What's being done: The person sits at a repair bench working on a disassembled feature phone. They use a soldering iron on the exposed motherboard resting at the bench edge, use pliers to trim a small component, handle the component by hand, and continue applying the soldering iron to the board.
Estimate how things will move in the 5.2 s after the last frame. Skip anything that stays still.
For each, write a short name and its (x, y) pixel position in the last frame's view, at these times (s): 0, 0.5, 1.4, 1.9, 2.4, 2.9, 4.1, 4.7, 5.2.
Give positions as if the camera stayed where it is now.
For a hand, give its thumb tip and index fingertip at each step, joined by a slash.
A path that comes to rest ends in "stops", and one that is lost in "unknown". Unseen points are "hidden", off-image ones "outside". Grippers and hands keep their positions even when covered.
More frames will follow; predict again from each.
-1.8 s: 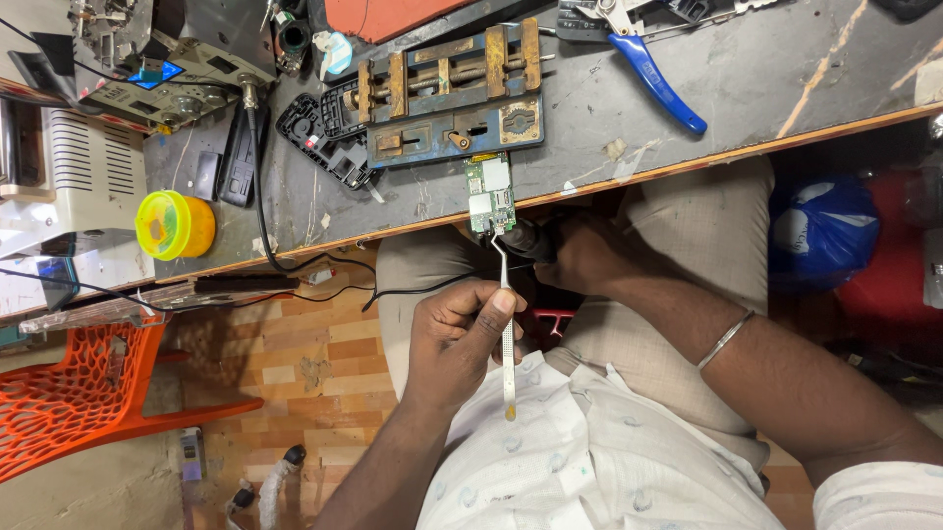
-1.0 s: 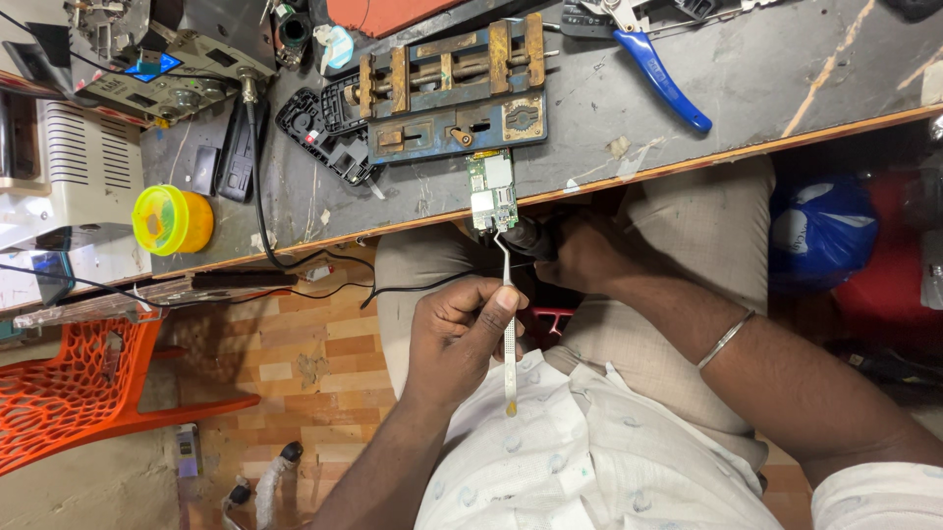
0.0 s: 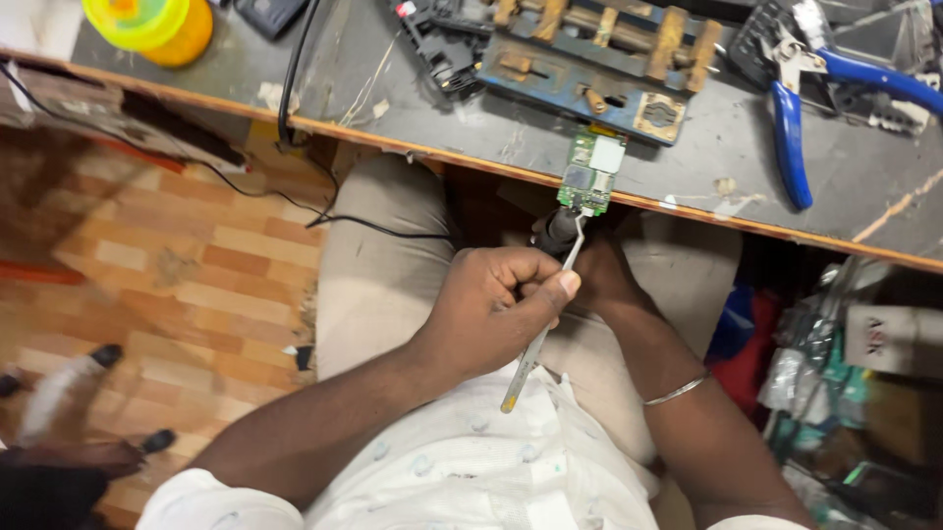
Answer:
bent-tip metal tweezers: (548, 314) (584, 286) (594, 281) (583, 307) (557, 319) (538, 319) (508, 316) (505, 321) (545, 321)
black hot air gun handpiece: (556, 233) (575, 233) (587, 238) (586, 238) (564, 245) (546, 247) (526, 249) (529, 249) (549, 248)
left hand: (571, 282)/(562, 305) (596, 282)/(574, 302) (601, 290)/(584, 307) (600, 292)/(590, 311) (580, 288)/(576, 315) (558, 295)/(561, 312) (527, 292)/(524, 314) (529, 291)/(528, 313) (565, 294)/(551, 319)
right hand: (518, 248)/(521, 218) (533, 210)/(521, 210) (553, 237)/(545, 239) (540, 233)/(541, 243) (544, 228)/(537, 231) (526, 247)/(527, 253) (520, 261)/(524, 235) (513, 272)/(538, 267) (531, 249)/(535, 261)

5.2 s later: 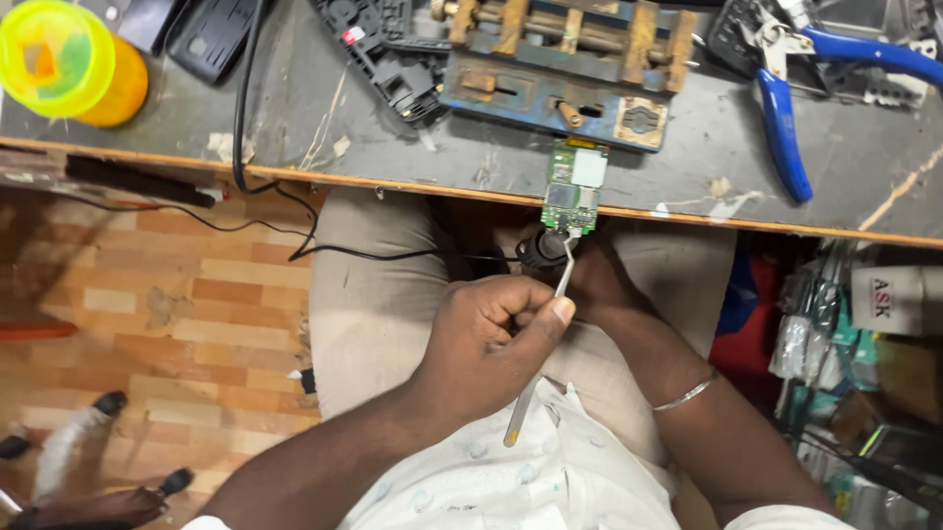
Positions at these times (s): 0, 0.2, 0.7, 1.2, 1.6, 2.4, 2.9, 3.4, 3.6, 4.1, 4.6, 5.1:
bent-tip metal tweezers: (547, 340) (553, 334) (559, 326) (562, 329) (568, 336) (571, 336) (526, 344) (491, 345) (501, 338) (350, 344) (15, 408) (57, 374)
black hot air gun handpiece: (544, 250) (552, 246) (566, 244) (568, 243) (572, 242) (575, 241) (544, 254) (523, 258) (525, 258) (510, 275) (99, 18) outside
small metal charging port: (575, 233) (575, 233) (575, 233) (575, 233) (575, 233) (575, 233) (575, 233) (575, 233) (575, 236) (325, 226) outside outside
left hand: (565, 310)/(553, 336) (573, 305)/(562, 324) (577, 306)/(565, 322) (580, 304)/(573, 325) (589, 305)/(591, 329) (589, 304)/(589, 325) (548, 317)/(548, 337) (510, 316)/(513, 339) (518, 317)/(520, 337) (349, 313)/(372, 326) outside/(30, 356) (13, 338)/(76, 332)
right hand: (526, 253)/(531, 264) (541, 234)/(538, 244) (544, 233)/(539, 236) (548, 231)/(540, 228) (551, 241)/(542, 233) (537, 253)/(531, 243) (543, 248)/(535, 251) (512, 264)/(527, 251) (512, 268)/(523, 245) (501, 306)/(502, 244) (70, 58)/outside outside

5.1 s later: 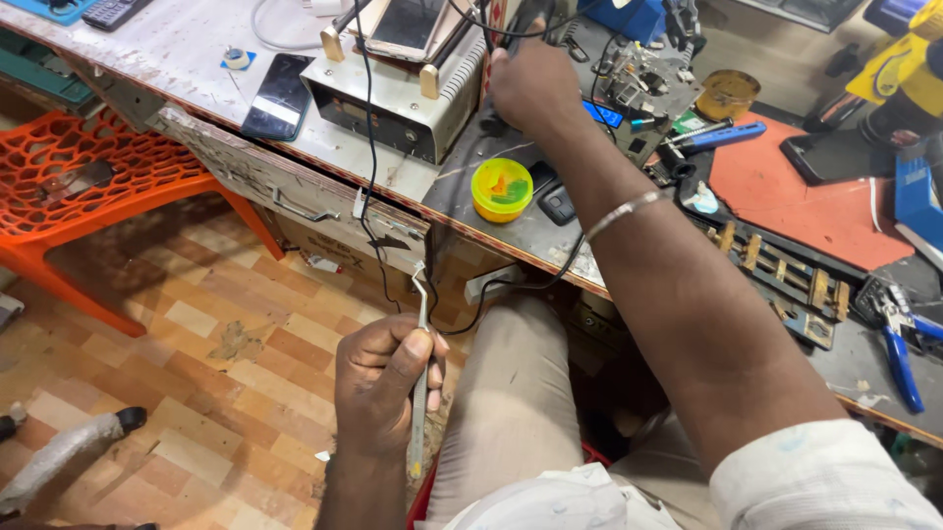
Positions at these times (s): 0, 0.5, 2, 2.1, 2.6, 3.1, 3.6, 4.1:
bent-tip metal tweezers: (420, 371) (483, 385) (558, 339) (558, 340) (560, 345) (564, 349) stops
black hot air gun handpiece: (510, 59) (511, 114) stops
small metal charging port: (418, 268) (530, 286) (618, 290) (618, 291) (621, 294) stops
left hand: (418, 338)/(437, 348) (493, 346)/(500, 364) (568, 308)/(580, 329) (568, 308)/(580, 330) (569, 312)/(581, 333) (576, 317)/(586, 339) (574, 318)/(583, 338) (577, 321)/(587, 344)
right hand: (486, 38)/(512, 57) (555, 373)/(552, 340) (567, 461)/(572, 450) (567, 461)/(574, 451) (566, 461)/(574, 454) (568, 465)/(574, 454) (569, 467)/(574, 454) (572, 461)/(568, 441)

